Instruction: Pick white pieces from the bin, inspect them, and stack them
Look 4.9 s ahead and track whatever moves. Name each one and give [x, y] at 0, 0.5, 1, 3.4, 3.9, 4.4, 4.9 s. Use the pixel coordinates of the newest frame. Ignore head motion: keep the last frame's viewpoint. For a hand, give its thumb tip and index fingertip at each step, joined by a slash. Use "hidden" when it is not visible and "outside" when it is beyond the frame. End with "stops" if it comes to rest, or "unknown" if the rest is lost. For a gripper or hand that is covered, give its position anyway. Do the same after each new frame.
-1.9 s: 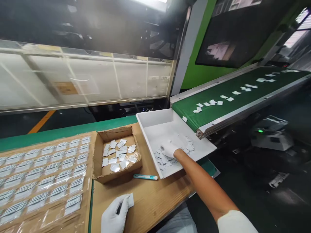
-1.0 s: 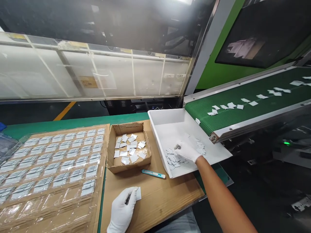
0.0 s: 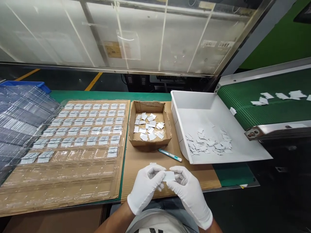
small white square piece: [169, 176] [168, 177] [168, 177] [154, 168] stops
small white square piece: hidden hidden hidden hidden hidden [190, 135] [174, 160]
left hand: [166, 172]/[165, 173] [163, 170]/[167, 173] [163, 169]/[167, 174] [150, 160]/[151, 156] [150, 160]/[151, 157] [149, 160]/[151, 156] [171, 158]/[168, 164]
right hand: [166, 182]/[169, 171] [165, 184]/[170, 174] [164, 185]/[170, 175] [191, 136]/[191, 133] [194, 133]/[194, 131] [190, 128]/[190, 129] [171, 161]/[170, 156]

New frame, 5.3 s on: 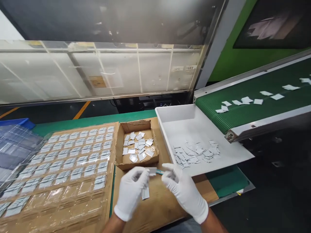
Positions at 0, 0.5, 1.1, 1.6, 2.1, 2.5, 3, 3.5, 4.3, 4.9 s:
small white square piece: hidden hidden hidden [159, 177] [153, 184] [161, 189] [159, 191] [159, 192] hidden hidden
left hand: [149, 169]/[149, 175] [144, 173]/[147, 166] [144, 188]/[144, 182] [156, 174]/[158, 172] [150, 174]/[151, 178] [162, 187]/[161, 188] [155, 187]/[161, 185] [155, 187]/[162, 187] [140, 149]/[141, 145] [157, 194]/[159, 188]
right hand: [163, 176]/[161, 166] [170, 146]/[171, 143] [170, 138]/[171, 139] [164, 172]/[161, 189] [158, 186]/[155, 175] [160, 193]/[158, 184] [159, 197]/[159, 185] [159, 199]/[160, 188] [176, 142]/[174, 139] [172, 149]/[173, 144]

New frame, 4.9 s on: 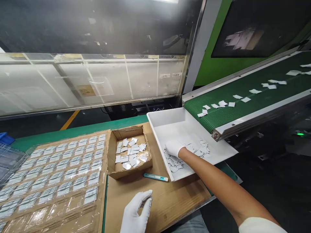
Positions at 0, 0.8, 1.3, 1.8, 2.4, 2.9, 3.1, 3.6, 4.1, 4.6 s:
small white square piece: hidden hidden hidden hidden hidden hidden hidden hidden [156, 183] [148, 183]
left hand: [150, 200]/[152, 194] [161, 214]/[164, 212] [160, 214]/[164, 211] unknown
right hand: [165, 152]/[165, 148] [165, 152]/[165, 148] [164, 150]/[163, 147] [163, 141]/[163, 141] [156, 182]/[158, 192] [170, 146]/[170, 146] [165, 153]/[167, 151] [168, 148]/[168, 148] [154, 184]/[154, 177] [165, 179]/[163, 170]

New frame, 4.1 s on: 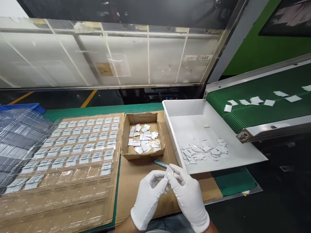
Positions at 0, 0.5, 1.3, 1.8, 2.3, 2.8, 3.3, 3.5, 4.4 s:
small white square piece: [169, 173] [161, 171] [147, 144] hidden hidden hidden hidden hidden hidden
small white square piece: hidden hidden hidden [186, 166] [165, 176] [160, 170] [144, 153] hidden hidden
left hand: [169, 178]/[169, 177] [157, 167]/[158, 167] [143, 147]/[145, 142] [157, 162]/[159, 158] [163, 172]/[163, 174] [158, 166]/[156, 163] [144, 153]/[144, 144] [140, 145]/[140, 136] [165, 174]/[165, 178]
right hand: [167, 173]/[167, 166] [180, 171]/[177, 162] [187, 148]/[188, 154] [186, 158]/[182, 159] [166, 175]/[165, 173] [173, 172]/[172, 162] [188, 150]/[191, 152] [194, 146]/[192, 148] [162, 186]/[162, 173]

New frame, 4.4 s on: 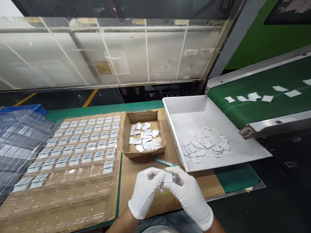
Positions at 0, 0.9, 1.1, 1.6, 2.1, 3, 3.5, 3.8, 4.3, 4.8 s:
small white square piece: [168, 177] [167, 176] [169, 178] [146, 149] hidden hidden hidden hidden hidden hidden
small white square piece: hidden hidden hidden hidden hidden [167, 180] [167, 182] [167, 183] [167, 184] [156, 156]
left hand: [166, 172]/[166, 176] [165, 170]/[166, 180] [165, 172]/[165, 178] [148, 153]/[146, 143] [165, 181]/[163, 173] [165, 179]/[160, 190] [165, 179]/[159, 190] [161, 174]/[161, 192] [162, 174]/[162, 193] [154, 157]/[154, 158]
right hand: [163, 183]/[163, 171] [164, 182]/[162, 172] [165, 182]/[163, 170] [182, 142]/[183, 141] [186, 141]/[185, 144] [167, 184]/[167, 171] [168, 187]/[167, 176] [168, 189]/[167, 178] [168, 189]/[167, 178] [190, 161]/[189, 152]

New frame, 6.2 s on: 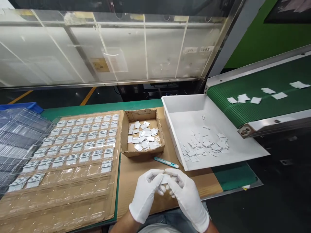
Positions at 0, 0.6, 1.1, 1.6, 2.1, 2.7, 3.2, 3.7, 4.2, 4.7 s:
small white square piece: [166, 179] [164, 183] [163, 182] [164, 182] [164, 183] [166, 191] [162, 179] [161, 182] [162, 186] [161, 188]
left hand: [165, 174]/[165, 175] [163, 176]/[162, 176] [160, 173]/[163, 174] [161, 173]/[163, 173] [162, 174]/[164, 174] [167, 183]/[165, 195] [163, 177]/[162, 185] [160, 183]/[160, 195] [156, 178]/[161, 180] [155, 179]/[160, 183]
right hand: [165, 176]/[162, 173] [164, 190]/[162, 178] [164, 189]/[163, 177] [165, 189]/[163, 178] [164, 190]/[163, 178] [165, 191]/[162, 183] [163, 184]/[162, 174] [162, 188]/[160, 176] [163, 191]/[159, 185] [161, 193]/[158, 190]

